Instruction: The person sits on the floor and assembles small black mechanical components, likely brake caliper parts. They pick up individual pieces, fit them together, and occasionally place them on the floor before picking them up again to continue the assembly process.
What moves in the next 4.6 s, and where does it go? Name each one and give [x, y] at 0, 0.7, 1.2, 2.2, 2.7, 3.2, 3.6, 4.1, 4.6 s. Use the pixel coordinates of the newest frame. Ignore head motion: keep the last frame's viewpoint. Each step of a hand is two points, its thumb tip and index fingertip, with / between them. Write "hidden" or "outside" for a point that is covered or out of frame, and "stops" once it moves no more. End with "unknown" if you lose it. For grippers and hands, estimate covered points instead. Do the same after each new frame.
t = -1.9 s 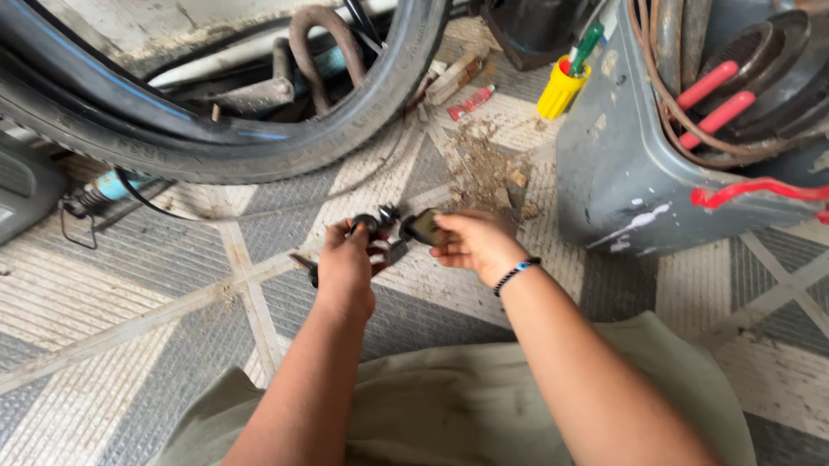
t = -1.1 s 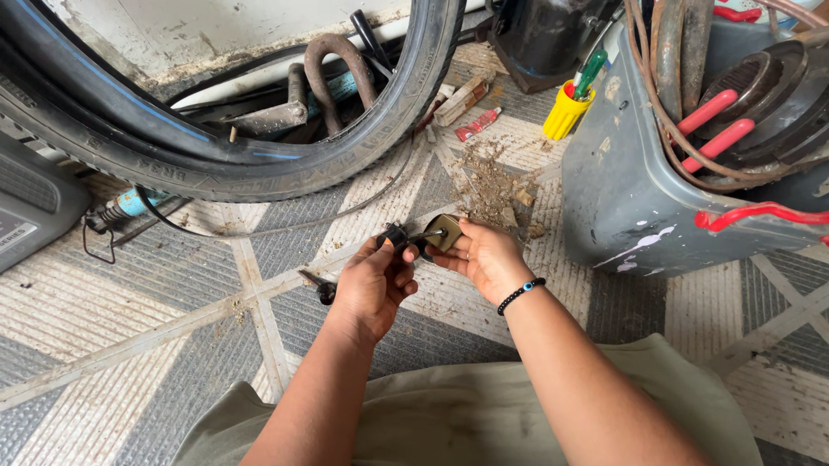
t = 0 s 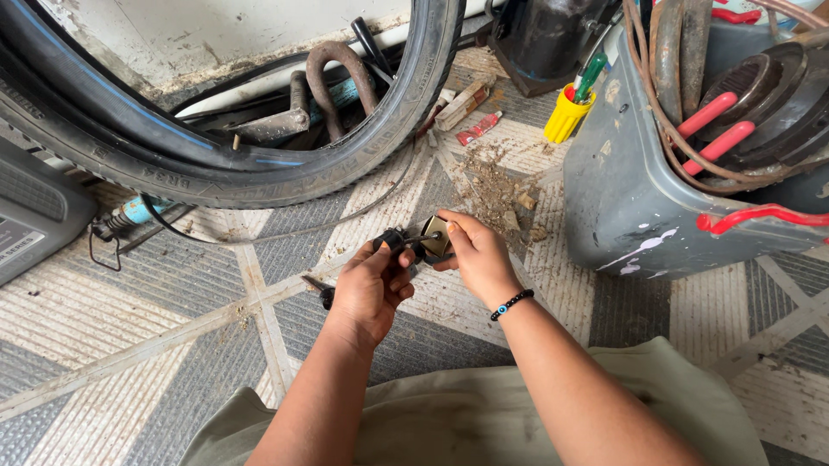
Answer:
black knob bolt: [392, 241] [381, 237] [376, 237] stops
square metal plate: [435, 236] [438, 235] [438, 236] [438, 236] [447, 230] [443, 224] stops
left hand: [385, 243]/[395, 243] [368, 240]/[390, 230] [362, 237]/[379, 233] [365, 236]/[382, 230] [372, 236]/[388, 228] [370, 232]/[384, 227] stops
right hand: [450, 226]/[437, 214] [455, 230]/[437, 214] [450, 245]/[437, 216] [442, 257]/[440, 217] [465, 212]/[443, 234] [470, 210]/[443, 195] [481, 197]/[448, 218] [460, 236]/[444, 226] [436, 248]/[426, 209]

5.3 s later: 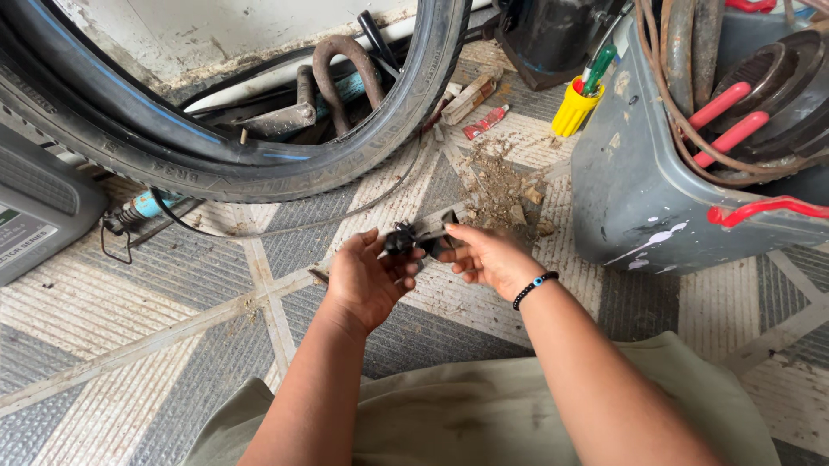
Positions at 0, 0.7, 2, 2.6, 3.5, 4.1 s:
square metal plate: [438, 225] hidden [407, 265] stops
left hand: [371, 233]/[405, 236] [300, 248]/[348, 240] [366, 265]/[352, 269] [394, 251]/[391, 243] [409, 256]/[394, 215] [412, 250]/[398, 227]
right hand: [452, 230]/[446, 246] [411, 257]/[410, 280] [405, 264]/[409, 270] [407, 246]/[415, 229] [422, 240]/[418, 229] [428, 231]/[421, 224]

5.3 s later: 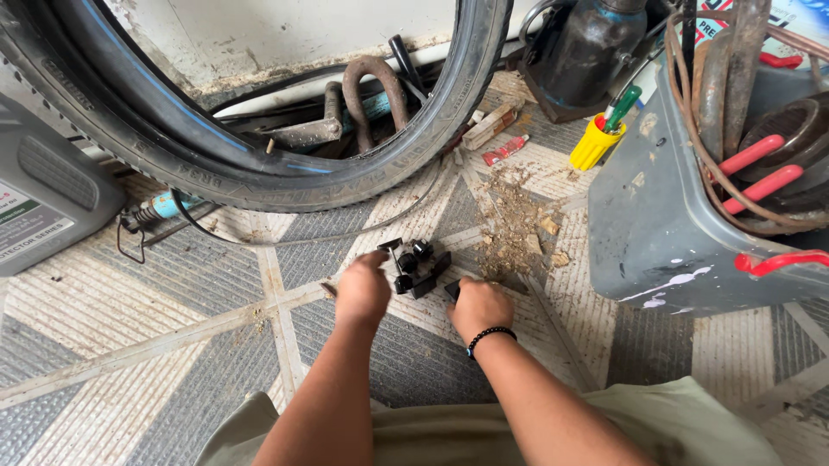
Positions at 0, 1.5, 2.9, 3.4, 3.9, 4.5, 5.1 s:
black knob bolt: [330, 290] [397, 295] [369, 276] [370, 271] [391, 286] [411, 299] [409, 296]
square metal plate: [455, 289] [518, 282] [530, 253] [512, 259] [470, 268] [473, 271] [468, 275]
left hand: [377, 270]/[386, 254] [374, 265]/[396, 267] [360, 251]/[371, 241] [355, 246]/[372, 248] [383, 260]/[402, 262] [405, 278]/[424, 294] [414, 269]/[414, 291]
right hand: [451, 308]/[465, 295] [537, 251]/[498, 264] [539, 223]/[514, 231] [515, 229]/[495, 237] [450, 271]/[445, 260] [448, 267]/[442, 266] [450, 268]/[442, 272]

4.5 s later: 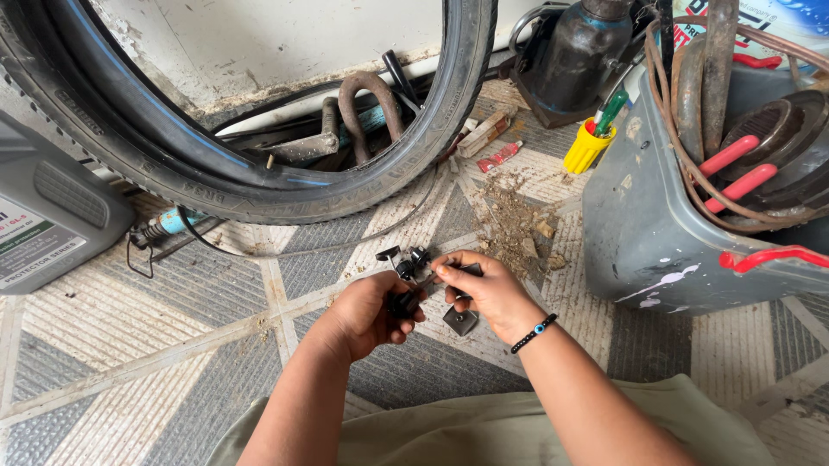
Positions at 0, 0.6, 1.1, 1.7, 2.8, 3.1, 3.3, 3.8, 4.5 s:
black knob bolt: [402, 303] [399, 300] [407, 305] [420, 292] [412, 287] [411, 290] [412, 290] [407, 298] [406, 286]
left hand: [400, 284]/[420, 298] [409, 274]/[410, 296] [423, 291]/[413, 299] [423, 289]/[417, 300] [422, 293]/[419, 294] [430, 298]/[423, 293] [432, 299]/[424, 292] [412, 282]/[411, 298] [415, 290]/[416, 297]
right hand: [442, 272]/[436, 270] [444, 272]/[437, 277] [488, 241]/[444, 254] [469, 248]/[438, 249] [455, 255]/[435, 267] [464, 244]/[445, 279] [469, 243]/[448, 283] [454, 281]/[436, 258] [465, 262]/[440, 271]

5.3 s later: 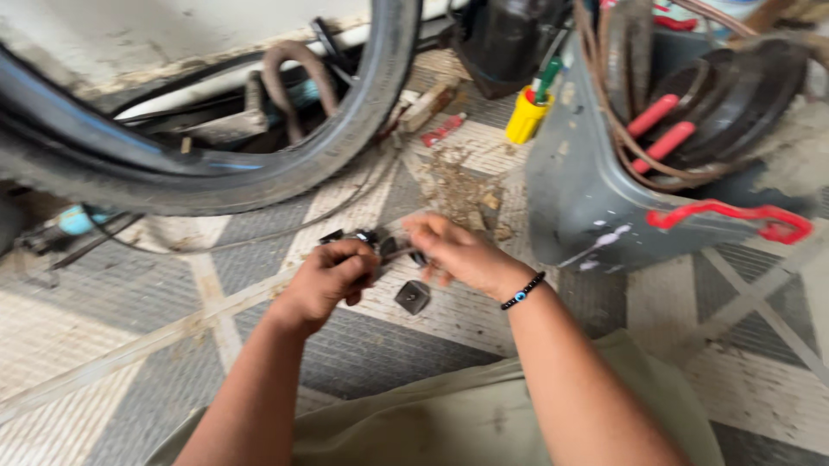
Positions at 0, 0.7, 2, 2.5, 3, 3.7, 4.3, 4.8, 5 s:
black knob bolt: [372, 267] [390, 257] [390, 259] [393, 260] [393, 263] [396, 268] [389, 280] [384, 292] [385, 293]
square metal plate: [417, 249] [448, 236] [466, 228] [470, 229] [467, 236] [463, 238] [450, 256] [444, 266] [445, 265]
left hand: [371, 259]/[375, 270] [401, 243]/[399, 253] [401, 241]/[405, 250] [401, 243]/[405, 249] [401, 244]/[405, 255] [406, 253]/[410, 258] [399, 267]/[400, 274] [398, 276]/[401, 283] [401, 278]/[403, 285]
right hand: [424, 237]/[413, 231] [448, 261]/[449, 226] [451, 272]/[449, 206] [460, 264]/[455, 202] [456, 271]/[451, 208] [456, 263]/[449, 226] [432, 269]/[434, 246] [427, 279]/[430, 255] [428, 279]/[432, 255]

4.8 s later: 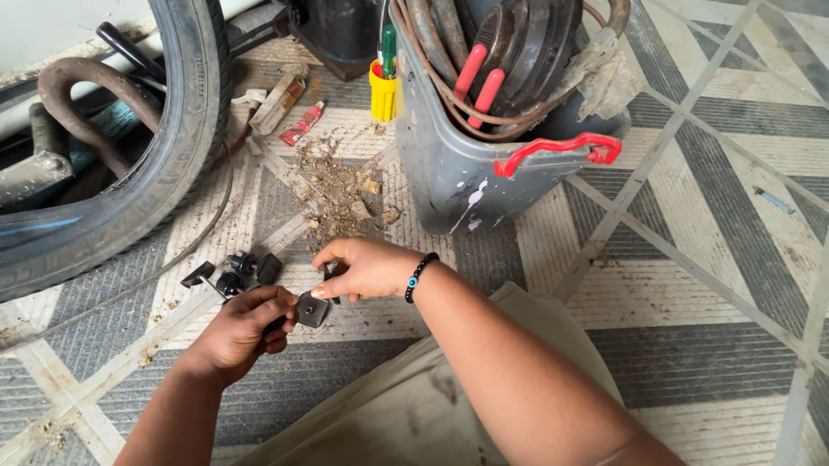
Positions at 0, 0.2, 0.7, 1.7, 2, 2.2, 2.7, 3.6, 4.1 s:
black knob bolt: [276, 322] [277, 324] [284, 319] [264, 304] [253, 319] [265, 336] [261, 324] [250, 320] [215, 322]
square metal plate: [332, 276] [332, 275] [340, 281] [289, 279] [272, 283] [274, 278] [272, 285] [274, 291] [207, 312]
left hand: [286, 301]/[293, 307] [290, 302]/[295, 308] [290, 297]/[299, 305] [263, 300]/[270, 317] [263, 309]/[273, 330] [269, 317]/[279, 335] [262, 328]/[275, 331] [269, 318]/[264, 319] [218, 318]/[230, 332]
right hand: [314, 298]/[316, 268] [315, 296]/[318, 268] [311, 279]/[330, 272] [292, 282]/[296, 270] [286, 283]/[284, 274] [291, 286]/[284, 282] [293, 289]/[281, 273] [270, 283]/[279, 291] [320, 296]/[333, 286]

